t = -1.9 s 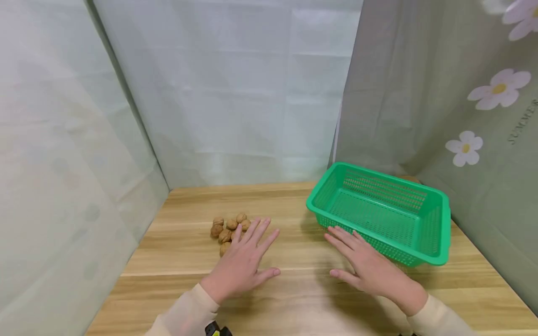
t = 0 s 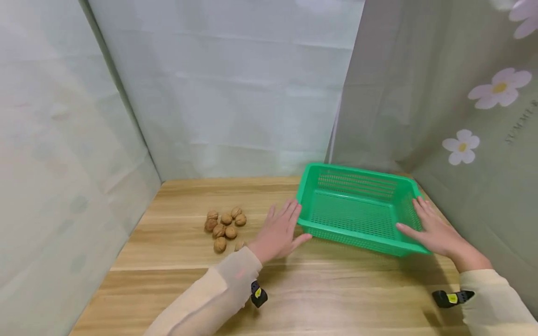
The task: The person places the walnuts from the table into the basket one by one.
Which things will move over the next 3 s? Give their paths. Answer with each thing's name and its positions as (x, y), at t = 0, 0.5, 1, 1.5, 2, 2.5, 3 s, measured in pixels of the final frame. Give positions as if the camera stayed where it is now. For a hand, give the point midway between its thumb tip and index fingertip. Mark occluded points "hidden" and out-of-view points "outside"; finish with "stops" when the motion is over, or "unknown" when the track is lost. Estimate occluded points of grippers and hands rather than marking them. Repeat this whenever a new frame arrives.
green plastic basket: (360, 209) (342, 211) (328, 215) stops
round brown walnut: (219, 245) (219, 245) (219, 245) (219, 245) (219, 245) (218, 247) (255, 208)
left hand: (297, 220) (279, 243) (263, 232) (233, 227) (211, 242) (213, 245) (249, 208)
right hand: (400, 212) (383, 205) (369, 208) (375, 221) stops

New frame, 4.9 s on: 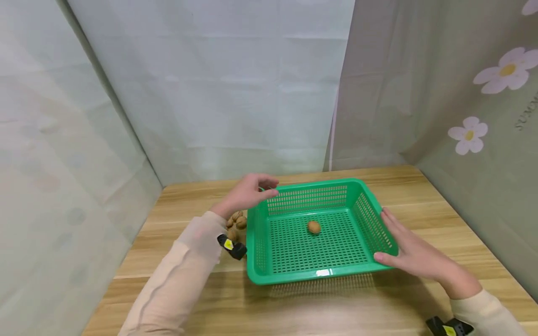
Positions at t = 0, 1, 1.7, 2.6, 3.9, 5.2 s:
dark brown walnut: hidden (211, 227) (215, 219) (301, 194) (327, 215) (327, 215)
left hand: (270, 189) (202, 227) (207, 219) (296, 197) (305, 211) (199, 219)

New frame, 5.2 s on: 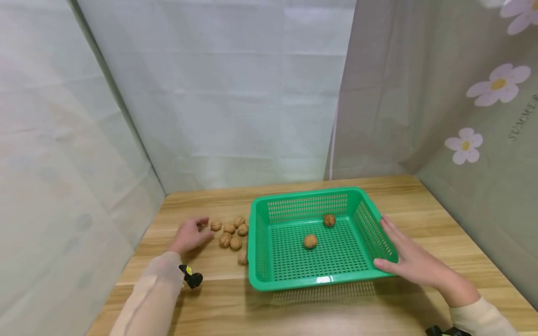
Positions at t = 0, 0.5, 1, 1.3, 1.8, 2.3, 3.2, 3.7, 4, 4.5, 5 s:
small tan walnut: (215, 225) (216, 225) (216, 220) (233, 208) (282, 201) (307, 209) (356, 238) stops
left hand: (201, 225) (210, 224) (210, 219) (228, 209) (278, 204) (305, 212) (309, 226) (302, 208) (253, 201) (206, 232) (218, 239)

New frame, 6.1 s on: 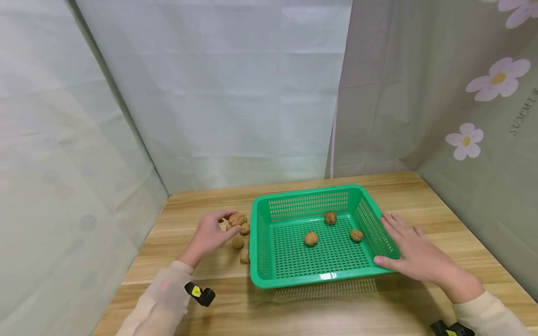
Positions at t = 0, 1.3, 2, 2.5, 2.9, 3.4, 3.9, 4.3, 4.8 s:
large ridged walnut: (236, 219) (308, 209) (335, 229) stops
left hand: (230, 221) (306, 213) (306, 223) (291, 200) (243, 199) (215, 221) (223, 228) (224, 230) (222, 233)

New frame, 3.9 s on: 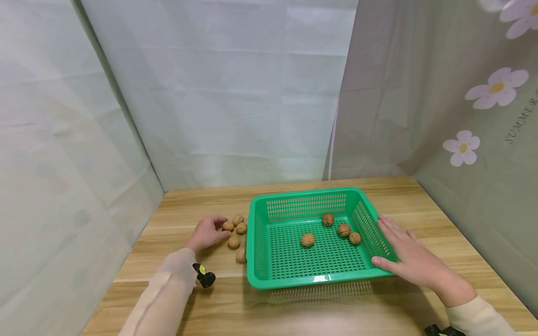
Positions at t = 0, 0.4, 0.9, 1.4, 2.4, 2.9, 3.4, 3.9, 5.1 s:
oval tan walnut: (228, 226) (229, 227) (225, 231) (236, 214) (287, 195) (303, 203) (305, 218) (313, 232) (313, 232)
left hand: (219, 227) (221, 229) (218, 231) (229, 216) (281, 197) (298, 207) (300, 223) (301, 220) (225, 212)

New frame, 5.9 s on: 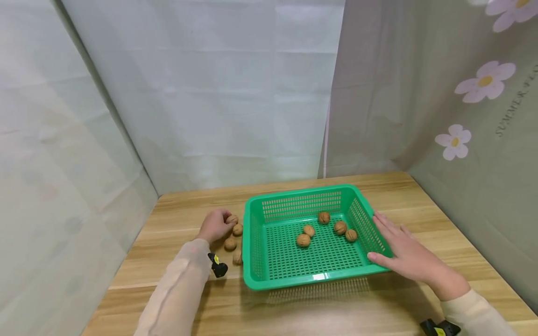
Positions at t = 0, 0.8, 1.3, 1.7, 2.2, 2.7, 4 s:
pale tan walnut: (232, 220) (251, 198) (295, 201) (304, 211) (304, 222) (304, 227) (297, 233)
left hand: (223, 223) (246, 202) (288, 204) (295, 217) (298, 228) (294, 232) (255, 205)

